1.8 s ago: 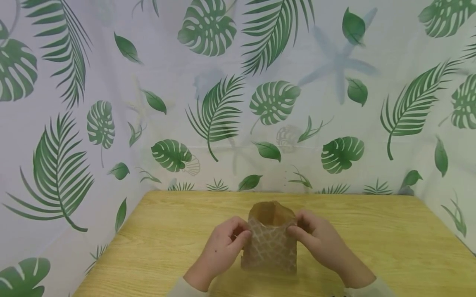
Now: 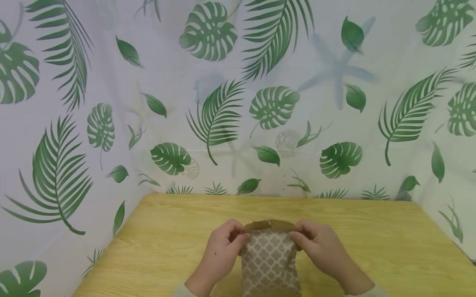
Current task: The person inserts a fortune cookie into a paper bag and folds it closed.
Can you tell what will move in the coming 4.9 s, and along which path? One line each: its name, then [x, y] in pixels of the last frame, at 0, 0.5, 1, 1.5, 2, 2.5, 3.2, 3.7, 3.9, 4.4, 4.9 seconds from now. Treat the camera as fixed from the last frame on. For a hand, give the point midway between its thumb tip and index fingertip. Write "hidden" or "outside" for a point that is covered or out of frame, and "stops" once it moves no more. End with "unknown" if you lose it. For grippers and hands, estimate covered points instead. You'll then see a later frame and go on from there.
patterned brown paper bag: [269, 259] [272, 260] [272, 263] [272, 268] [275, 268] [273, 268] [274, 273] [271, 270] [272, 269] [273, 268] [281, 270]
left hand: [256, 227] [257, 222] [264, 228] [263, 230] [259, 234] [260, 238] [269, 241] [266, 236] [264, 234] [262, 233] [266, 235]
right hand: [294, 230] [292, 224] [288, 227] [284, 230] [292, 233] [287, 234] [281, 242] [290, 239] [292, 237] [293, 232] [301, 233]

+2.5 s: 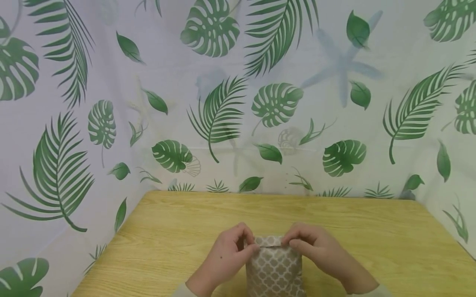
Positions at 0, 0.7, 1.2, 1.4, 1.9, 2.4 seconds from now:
right hand: [289, 233] [283, 241] [292, 238] [294, 236] [295, 231] [303, 232]

